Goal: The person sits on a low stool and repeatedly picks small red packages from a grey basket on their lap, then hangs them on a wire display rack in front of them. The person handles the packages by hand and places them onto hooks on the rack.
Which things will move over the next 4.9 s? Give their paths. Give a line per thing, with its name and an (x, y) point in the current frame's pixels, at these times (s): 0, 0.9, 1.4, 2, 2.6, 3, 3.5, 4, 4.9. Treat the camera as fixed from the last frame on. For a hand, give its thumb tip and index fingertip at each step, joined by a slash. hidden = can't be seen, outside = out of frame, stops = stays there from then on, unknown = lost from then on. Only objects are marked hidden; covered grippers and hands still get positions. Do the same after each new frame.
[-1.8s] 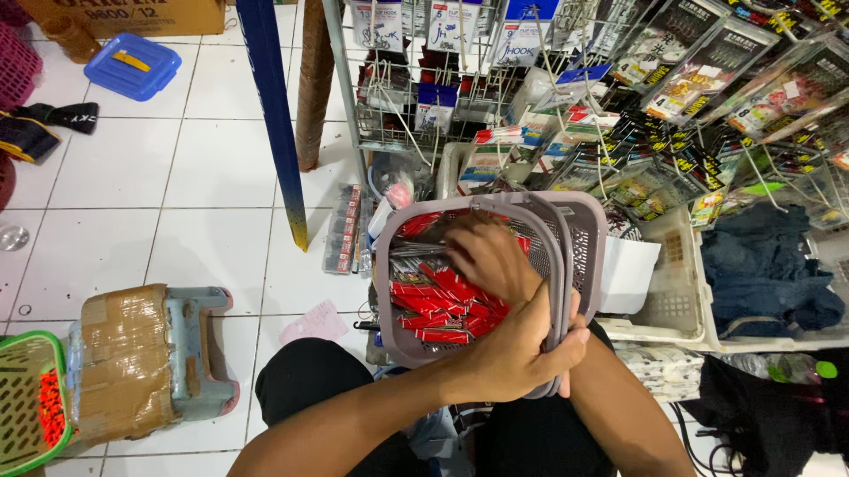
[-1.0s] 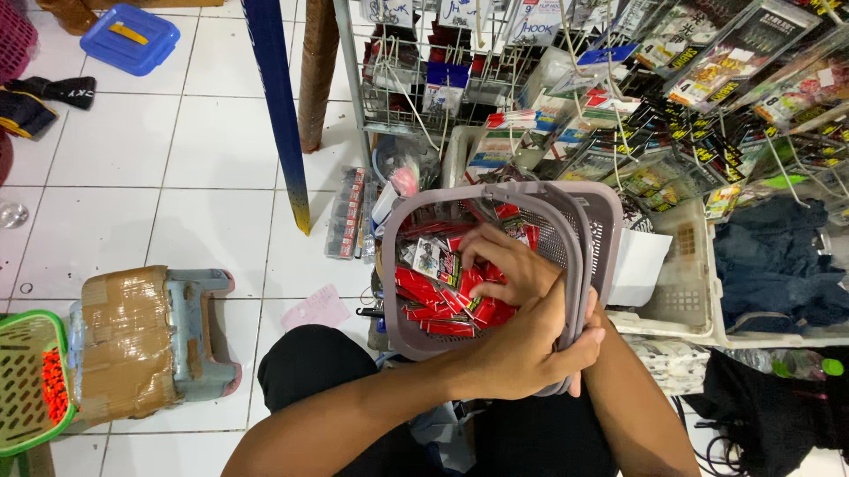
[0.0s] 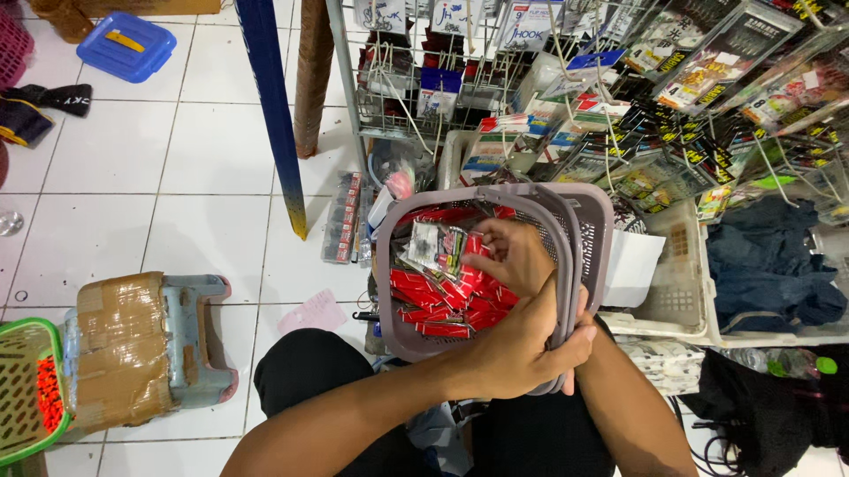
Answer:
grey plastic basket with lid: (484, 273) (488, 277) (478, 278) (497, 280) (508, 287) stops
red-topped fishing hook packet: (464, 250) (502, 242) (549, 233) (672, 229) outside outside outside outside outside
left hand: (594, 332)/(585, 320) (601, 333)/(590, 321) (594, 338)/(583, 326) (605, 330)/(585, 330) (601, 326)/(591, 323) (595, 323)/(589, 319) (599, 319)/(582, 319) stops
right hand: (462, 260)/(471, 243) (503, 225)/(510, 222) (567, 201)/(563, 197) (674, 204)/(713, 202) outside outside outside outside outside

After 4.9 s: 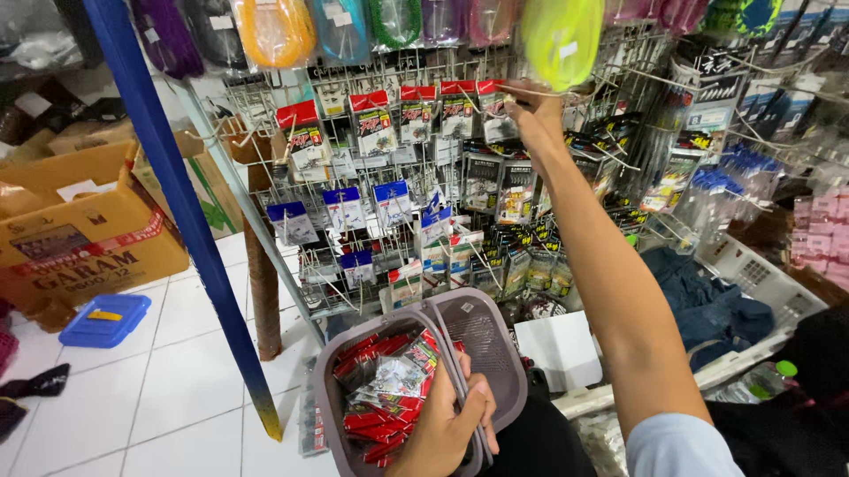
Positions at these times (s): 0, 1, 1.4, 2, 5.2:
grey plastic basket with lid: (414, 388) (401, 390) (397, 390) (396, 394) (416, 382)
red-topped fishing hook packet: (496, 110) (458, 132) (458, 132) (458, 132) hidden
red-topped fishing hook packet: hidden hidden (430, 354) (432, 345) (541, 141)
left hand: (484, 380)/(479, 376) (482, 385)/(471, 391) (479, 387)/(472, 392) (478, 388)/(469, 393) (484, 386)/(476, 386)
right hand: (506, 108)/(510, 82) (491, 346)/(463, 348) (425, 364)/(439, 349) (437, 340)/(437, 333) (556, 109)/(584, 96)

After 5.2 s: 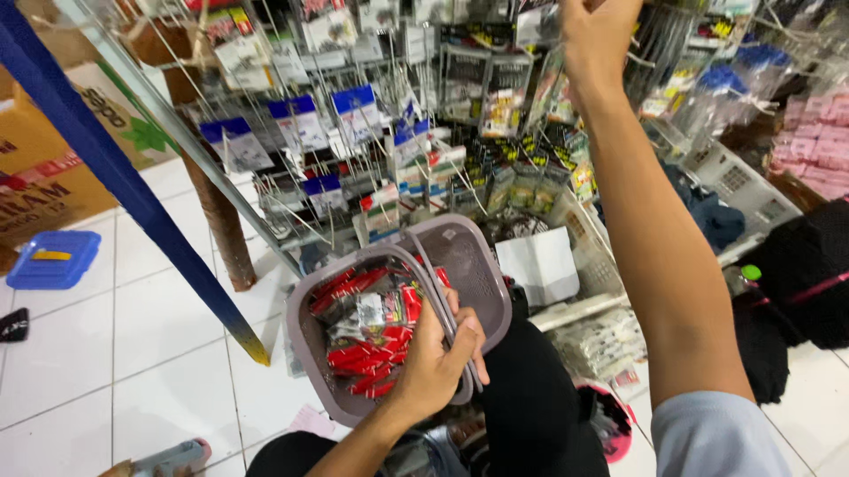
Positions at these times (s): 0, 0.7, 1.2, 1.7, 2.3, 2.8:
grey plastic basket with lid: (394, 321) (389, 322) (389, 328) (379, 337) (377, 330) (387, 333)
red-topped fishing hook packet: (537, 21) outside outside outside hidden hidden
red-topped fishing hook packet: hidden hidden hidden hidden (386, 303) (406, 281)
right hand: outside outside (511, 4)/outside (429, 303)/(408, 271) (396, 330)/(388, 289) (404, 286)/(404, 262)

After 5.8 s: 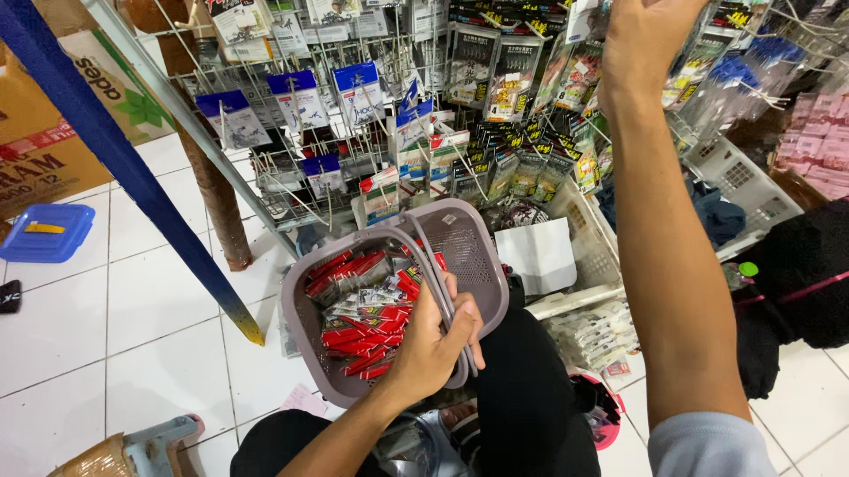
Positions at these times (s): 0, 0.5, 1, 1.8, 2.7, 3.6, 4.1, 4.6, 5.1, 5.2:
red-topped fishing hook packet: hidden hidden hidden hidden hidden hidden hidden (384, 305) (385, 268) (386, 270)
left hand: (467, 307)/(466, 280) (465, 308)/(458, 306) (468, 300)/(461, 304) (473, 288)/(464, 289) (471, 297)/(462, 301) (467, 310)/(459, 295) (470, 305)/(468, 292) (471, 304)/(467, 302) (471, 304)/(463, 305) (469, 305)/(462, 306)

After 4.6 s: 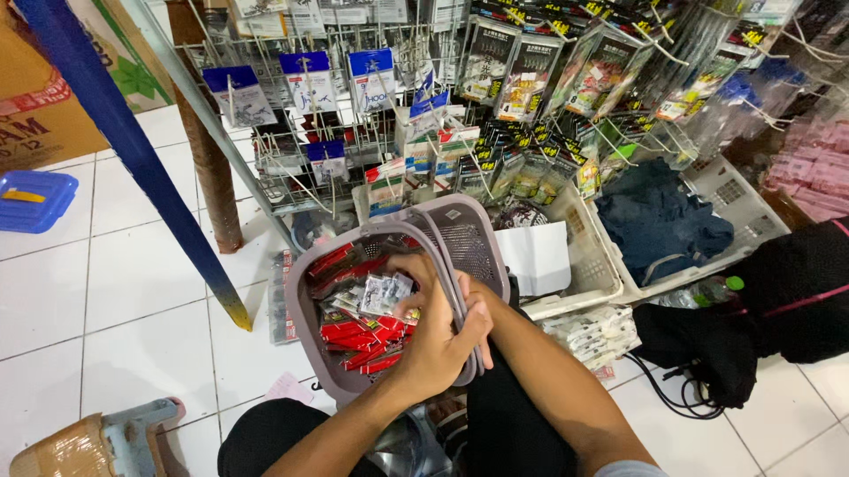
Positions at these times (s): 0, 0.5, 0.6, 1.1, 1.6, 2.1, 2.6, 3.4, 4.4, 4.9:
red-topped fishing hook packet: (385, 299) (392, 262) (393, 265) (397, 259) (419, 259) (485, 205) outside outside outside outside
right hand: (397, 313)/(389, 264) (409, 256)/(416, 244) (411, 256)/(413, 231) (413, 264)/(416, 236) (423, 262)/(437, 251) (501, 184)/(491, 181) outside outside outside outside

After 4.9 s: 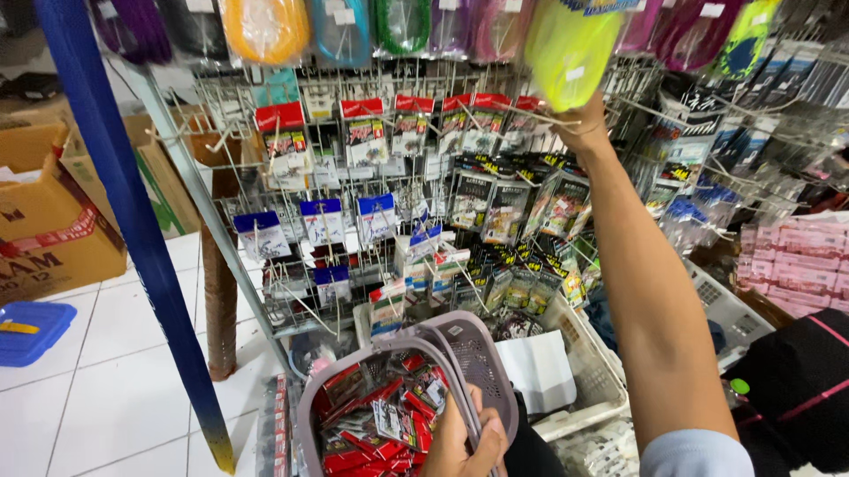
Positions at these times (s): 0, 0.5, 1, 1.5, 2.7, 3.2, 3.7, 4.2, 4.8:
grey plastic basket with lid: (403, 411) (404, 419) (397, 432) (395, 425) (412, 427) (412, 432) (413, 428) stops
red-topped fishing hook packet: hidden hidden hidden (392, 431) (473, 338) (469, 324) (559, 227) (609, 149) (597, 154)
right hand: (545, 108)/(552, 76) (579, 136)/(576, 126) (472, 385)/(450, 378) (399, 456)/(389, 415) (470, 338)/(469, 333) (471, 334)/(484, 312) (576, 219)/(581, 228) (627, 122)/(621, 131) (608, 127)/(604, 142)

